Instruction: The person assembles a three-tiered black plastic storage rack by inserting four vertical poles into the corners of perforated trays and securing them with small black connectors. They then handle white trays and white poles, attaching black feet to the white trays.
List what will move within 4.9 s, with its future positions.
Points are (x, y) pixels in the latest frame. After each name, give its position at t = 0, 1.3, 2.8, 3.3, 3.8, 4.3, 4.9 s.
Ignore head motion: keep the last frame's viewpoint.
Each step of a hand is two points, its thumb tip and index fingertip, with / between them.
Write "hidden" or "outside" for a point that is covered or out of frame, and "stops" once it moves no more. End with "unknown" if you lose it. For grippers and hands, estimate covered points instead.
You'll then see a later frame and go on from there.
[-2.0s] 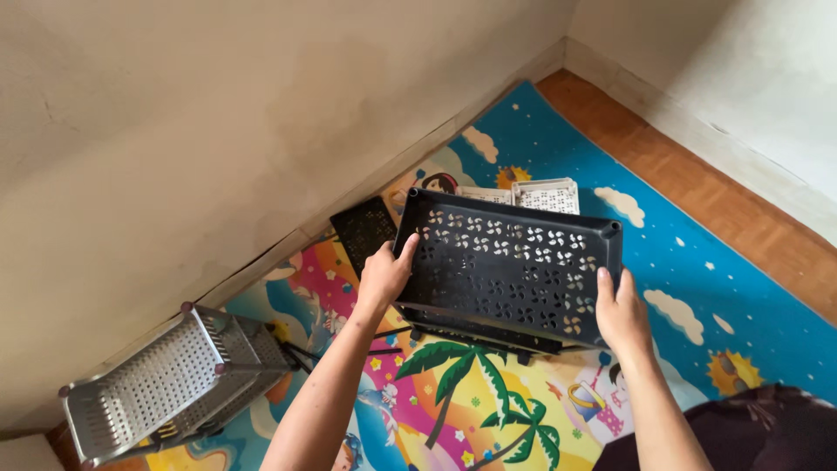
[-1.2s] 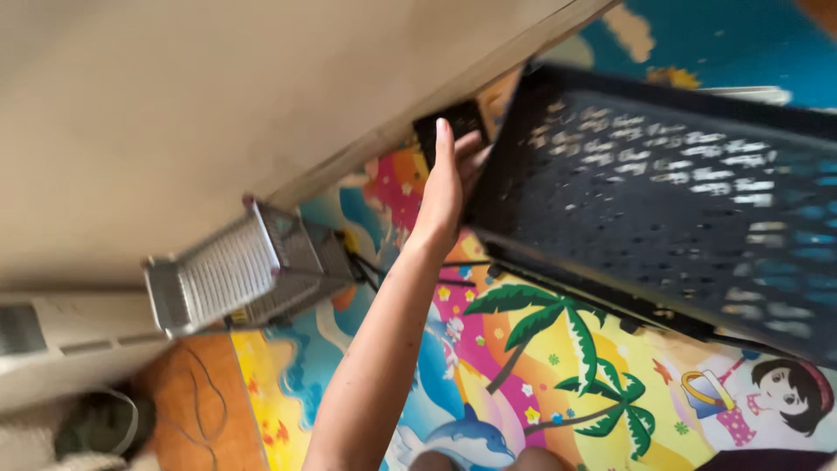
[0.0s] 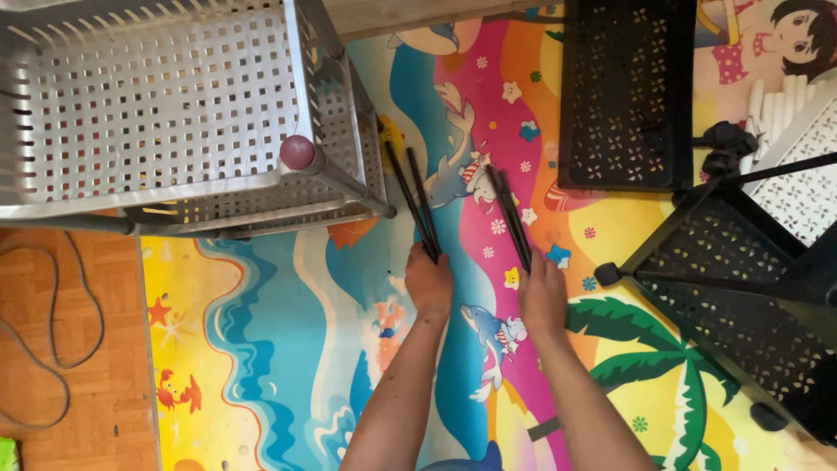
black plastic pole: (502, 216) outside hidden hidden hidden hidden hidden
black plastic pole: (424, 203) outside hidden hidden hidden hidden hidden
black plastic pole: (408, 199) outside hidden hidden hidden hidden hidden
left hand: (444, 256)/(422, 245) outside unknown
right hand: (521, 274)/(534, 250) outside unknown

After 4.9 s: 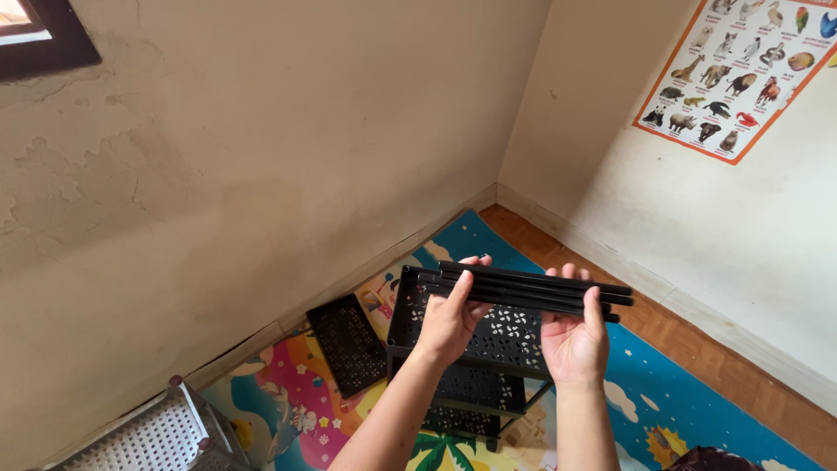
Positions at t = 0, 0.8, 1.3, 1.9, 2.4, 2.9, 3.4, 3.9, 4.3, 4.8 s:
black plastic pole: (536, 277) (532, 318) (603, 294) (602, 276) (582, 269) stops
black plastic pole: (536, 287) (521, 317) (446, 281) (433, 297) (422, 302) (416, 301) (415, 304) (448, 301) (458, 305) (534, 261)
black plastic pole: (521, 294) (510, 319) (438, 284) (433, 315) (421, 326) (413, 327) (417, 331) (445, 324) (447, 327) (430, 314)
black plastic pole: (521, 304) (500, 321) (437, 295) (427, 323) (424, 338) (420, 338) (422, 343) (453, 333) (443, 338) (437, 325)
left hand: (466, 272)/(479, 257) (523, 326)/(530, 311) (456, 282)/(461, 271) (440, 312)/(443, 303) (432, 321)/(435, 317) (436, 316)/(437, 313) (433, 320)/(435, 311) (444, 333)/(447, 303) (439, 336)/(447, 304) (440, 318)/(443, 301)
right hand: (598, 290)/(582, 271) (507, 335)/(506, 334) (591, 279)/(577, 282) (599, 257)/(591, 280) (580, 255)/(573, 274) (573, 256)/(570, 281) (574, 253)/(561, 270) (504, 316)/(515, 285) (459, 306)/(456, 302) (529, 262)/(538, 257)

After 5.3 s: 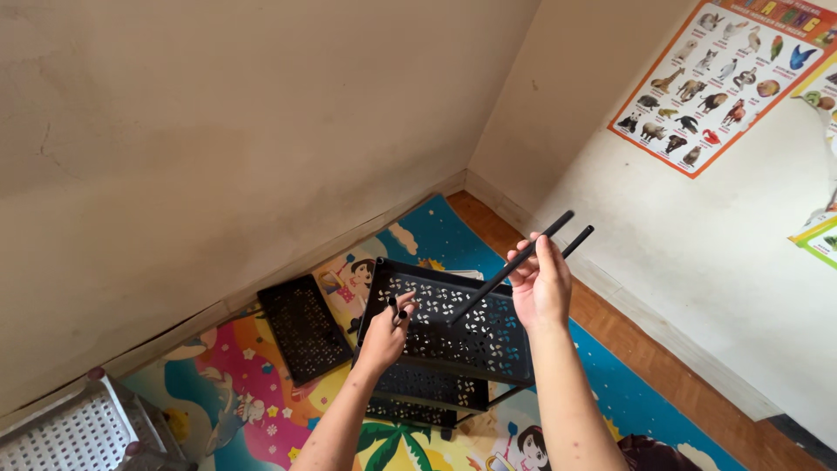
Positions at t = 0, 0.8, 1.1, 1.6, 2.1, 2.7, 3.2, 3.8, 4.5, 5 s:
black plastic pole: (511, 267) (462, 243) (420, 226) (395, 217) (389, 218) (393, 216) (384, 230) stops
black plastic pole: (394, 307) (340, 270) (357, 299) (357, 285) (357, 288) (346, 281) (392, 287) (484, 322) (491, 309) (398, 313)
black plastic pole: (400, 318) (336, 266) (338, 291) (336, 291) (334, 292) (343, 283) (381, 298) (433, 340) (365, 339) (334, 345)
left hand: (411, 307)/(412, 293) (354, 294)/(348, 302) (372, 319)/(350, 323) (369, 319)/(352, 326) (368, 319)/(353, 325) (366, 311)/(350, 314) (396, 315)/(410, 318) (442, 325)/(479, 314) (374, 324)/(398, 318) (357, 348)/(357, 345)
right hand: (546, 241)/(535, 240) (463, 219)/(466, 245) (420, 201)/(426, 229) (390, 194)/(397, 219) (381, 196)/(394, 223) (383, 201)/(387, 227) (408, 285)/(391, 276) (492, 290)/(485, 299) (509, 301)/(506, 293) (402, 311)/(404, 309)

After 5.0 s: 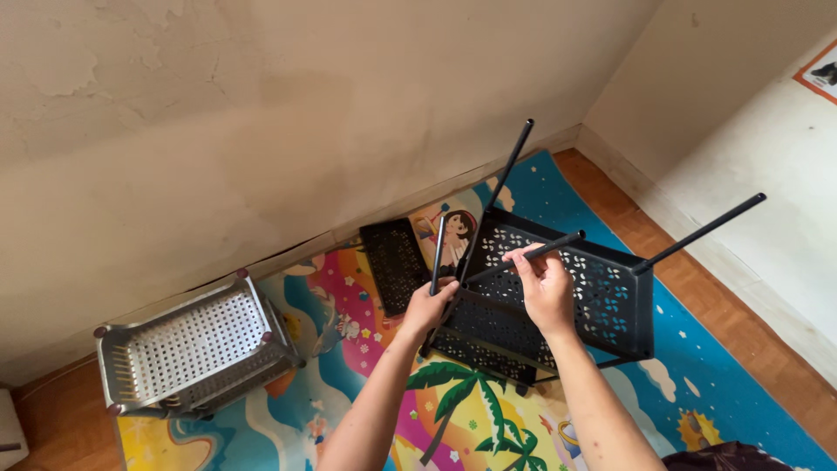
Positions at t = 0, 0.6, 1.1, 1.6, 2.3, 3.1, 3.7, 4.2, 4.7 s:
black plastic pole: (526, 256) (513, 255) (485, 258) (500, 263) stops
black plastic pole: (434, 277) (441, 294) (436, 298) (408, 269) (674, 355) (715, 358) (715, 352) (731, 369) (707, 356)
left hand: (456, 284)/(455, 282) (458, 286)/(460, 303) (456, 290)/(458, 309) (418, 270)/(434, 285) (678, 401)/(701, 363) (610, 324)/(615, 322) (597, 334)/(592, 310) (590, 347)/(589, 344) (593, 350)/(592, 347)
right hand: (518, 256)/(519, 255) (501, 260)/(499, 254) (475, 267)/(475, 261) (485, 270)/(493, 245) (717, 333)/(701, 329) (757, 371)/(757, 350) (727, 358)/(722, 347) (730, 365)/(730, 356) (705, 359)/(704, 348)

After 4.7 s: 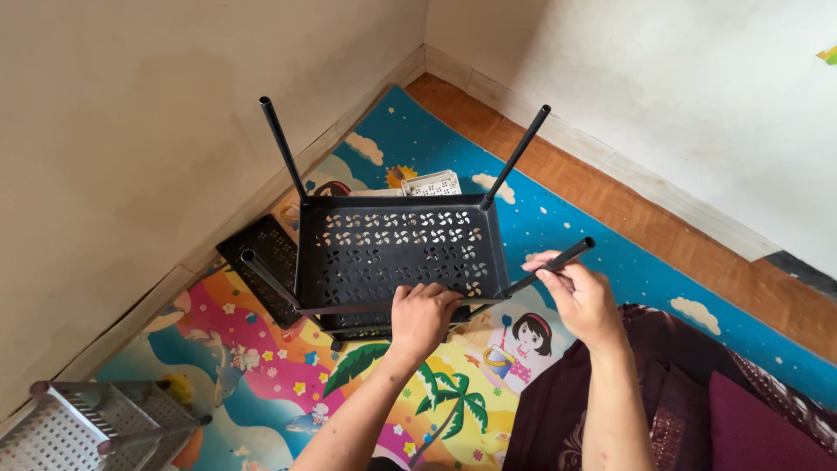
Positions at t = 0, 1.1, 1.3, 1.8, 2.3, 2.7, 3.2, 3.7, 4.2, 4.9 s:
black plastic pole: (549, 267) (561, 248) stops
black perforated tray: (263, 270) (263, 270) (263, 270) (263, 270) (263, 270) (268, 289) (209, 343) (59, 306) (176, 160) (462, 178)
small black connectors: hidden hidden hidden hidden hidden hidden hidden (107, 262) (189, 70) (519, 87)
left hand: (459, 301)/(458, 298) (386, 337)/(392, 320) (321, 366)/(322, 355) (262, 361)/(265, 355) (279, 359)/(279, 356) (275, 369)/(275, 369) (189, 378)/(176, 382) outside outside (261, 336)/(245, 234)
right hand: (543, 273)/(539, 263) (510, 310)/(529, 302) (440, 342)/(447, 338) (303, 341)/(304, 343) (305, 330)/(311, 339) (301, 331)/(303, 331) (266, 400)/(271, 395) (186, 364)/(189, 349) (465, 184)/(439, 178) (703, 98)/(701, 50)

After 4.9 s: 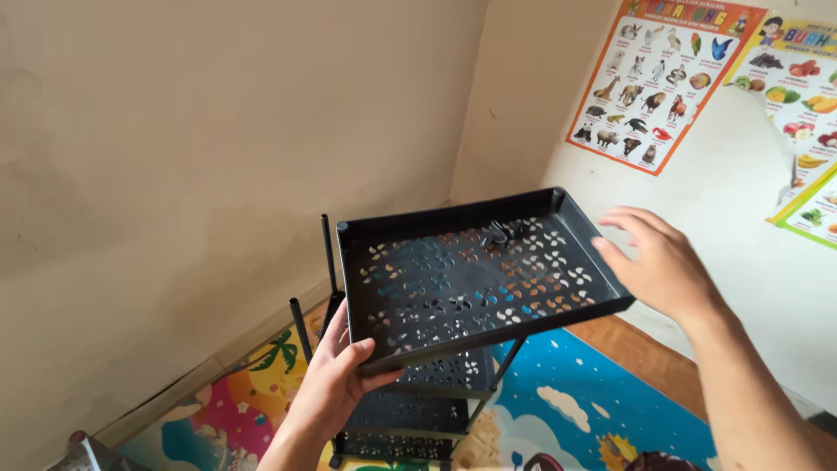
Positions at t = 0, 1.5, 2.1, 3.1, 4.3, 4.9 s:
black perforated tray: (477, 277) (462, 293) (456, 302) (474, 321) (468, 261) (466, 245)
small black connectors: (505, 234) (516, 243) (530, 255) hidden hidden hidden
left hand: (367, 341)/(359, 293) (362, 351)/(348, 301) (358, 357)/(346, 305) (341, 374)/(343, 324) (316, 310)/(319, 269) (282, 209)/(318, 214)
right hand: (596, 247)/(596, 225) (515, 236)/(512, 231) (544, 234)/(525, 241) (557, 284)/(542, 303) (601, 280)/(598, 280) (612, 206)/(628, 256)

